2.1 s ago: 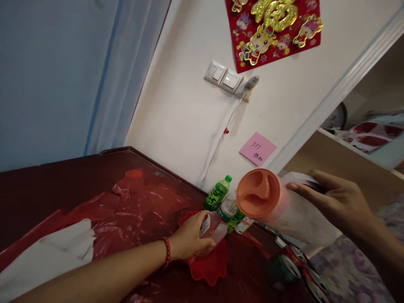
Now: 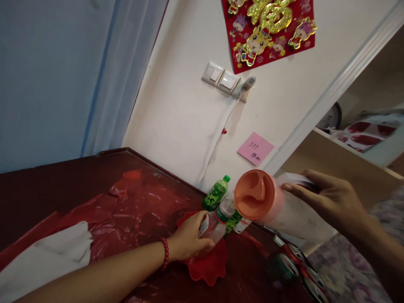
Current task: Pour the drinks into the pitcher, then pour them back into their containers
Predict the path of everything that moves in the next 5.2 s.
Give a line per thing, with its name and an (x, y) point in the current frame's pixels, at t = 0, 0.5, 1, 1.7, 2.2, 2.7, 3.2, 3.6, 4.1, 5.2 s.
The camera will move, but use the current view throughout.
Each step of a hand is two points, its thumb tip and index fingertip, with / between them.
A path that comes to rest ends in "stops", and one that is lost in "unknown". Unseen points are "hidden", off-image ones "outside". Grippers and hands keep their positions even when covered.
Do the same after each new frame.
translucent plastic pitcher: (293, 214) (292, 212) (292, 211) (292, 210) (291, 209) (291, 208) (291, 206) (291, 205) (288, 213) (261, 242)
orange pitcher lid: (255, 195) (254, 194) (253, 194) (253, 194) (252, 194) (251, 193) (251, 193) (250, 193) (252, 197) (279, 220)
left hand: (210, 244)/(213, 219) (210, 246)/(213, 218) (210, 245)/(212, 218) (210, 246)/(212, 219) (210, 245)/(213, 219) (210, 245)/(212, 219) (210, 245)/(213, 219) (211, 245)/(213, 220) (211, 243)/(213, 215) (216, 236)/(214, 213)

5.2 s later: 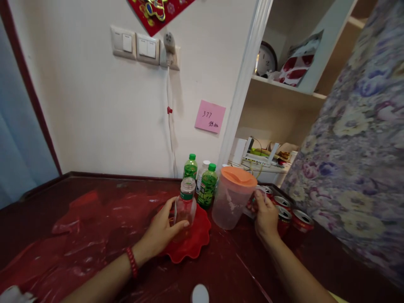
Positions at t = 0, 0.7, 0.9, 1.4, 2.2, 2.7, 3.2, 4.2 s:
translucent plastic pitcher: (231, 202) (218, 214) stops
white bottle cap: (200, 294) (200, 299) (201, 302) (192, 183) (185, 189) (183, 187) (185, 188) (189, 184)
right hand: (257, 192)/(255, 203) outside/(196, 290) outside/(190, 299) (196, 186)/(189, 179) (184, 186)/(180, 183) (186, 185)/(178, 180) (185, 184)/(182, 178) (184, 189)/(188, 178)

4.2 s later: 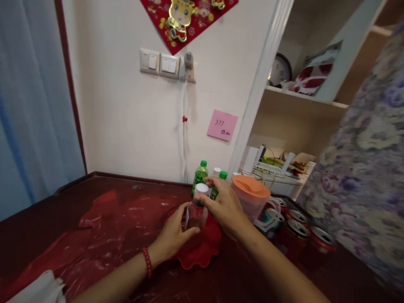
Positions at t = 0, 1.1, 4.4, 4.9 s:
clear bottle with green neck label: (196, 215) (195, 211) (193, 177) (191, 178)
white bottle cap: (202, 189) (193, 177) (200, 158) (195, 159)
left hand: (197, 228)/(195, 204) (199, 212)/(192, 200) (194, 178)/(193, 175) (191, 177)/(190, 175)
right hand: (199, 194)/(203, 183) (221, 283)/(207, 258) unknown

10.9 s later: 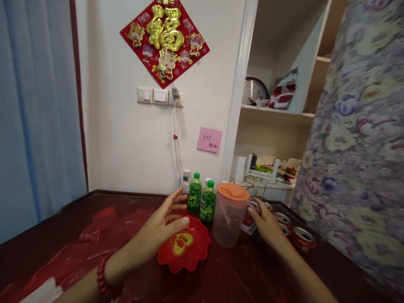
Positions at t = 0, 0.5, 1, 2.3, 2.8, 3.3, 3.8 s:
translucent plastic pitcher: (229, 219) (233, 238) (223, 231) hidden (185, 211) (183, 219) (183, 219)
orange pitcher lid: (233, 192) (241, 205) (259, 229) (305, 243) (282, 250) (257, 283) (256, 277)
left hand: (188, 213)/(185, 187) (235, 276)/(212, 197) (240, 256)/(234, 194) unknown
right hand: (250, 206)/(249, 200) (273, 226)/(263, 224) (296, 238)/(292, 211) (322, 234)/(306, 224) (283, 236)/(276, 236) (262, 272)/(258, 273) (255, 267)/(255, 270)

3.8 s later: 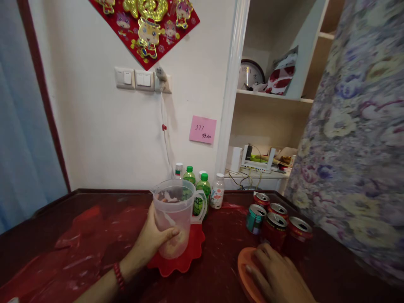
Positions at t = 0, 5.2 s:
orange pitcher lid: (252, 273) (241, 260)
clear bottle with green neck label: (177, 178) (189, 266)
white bottle cap: (179, 166) (222, 247)
left hand: (178, 226)/(161, 193) (193, 299)/(193, 257)

